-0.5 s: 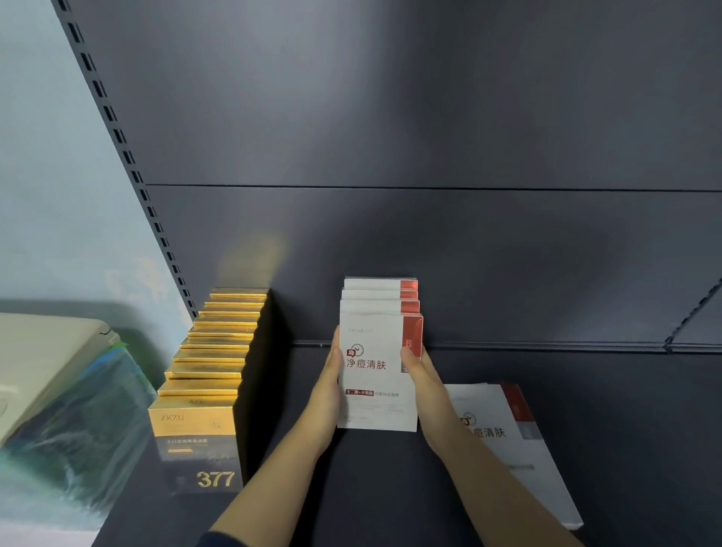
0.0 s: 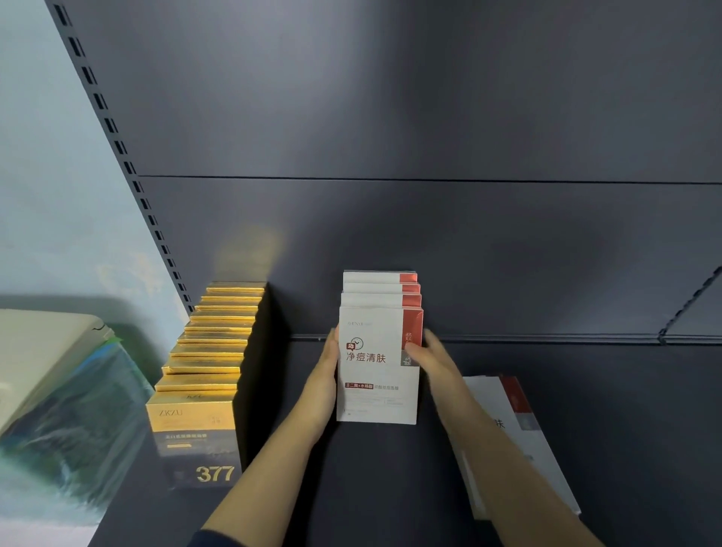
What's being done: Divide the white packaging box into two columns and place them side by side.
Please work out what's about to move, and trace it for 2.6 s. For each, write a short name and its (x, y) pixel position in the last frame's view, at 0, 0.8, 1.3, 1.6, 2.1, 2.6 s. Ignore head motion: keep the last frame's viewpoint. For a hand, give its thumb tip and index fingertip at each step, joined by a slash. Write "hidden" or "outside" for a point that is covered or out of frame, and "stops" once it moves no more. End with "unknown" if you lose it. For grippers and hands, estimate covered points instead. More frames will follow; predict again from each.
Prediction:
bunch of white and red packaging boxes: (517, 436) (539, 458) (537, 482) (475, 472) (381, 399) (383, 394)
left hand: (338, 334)/(362, 338) (502, 474)/(510, 452) (481, 455)/(482, 437) (444, 450)/(419, 400) (376, 390)/(340, 345) (377, 385)/(359, 356)
right hand: (401, 347)/(409, 327) (523, 434)/(542, 435) (544, 446)/(535, 444) (489, 424)/(479, 409) (399, 379)/(411, 347) (386, 383)/(391, 350)

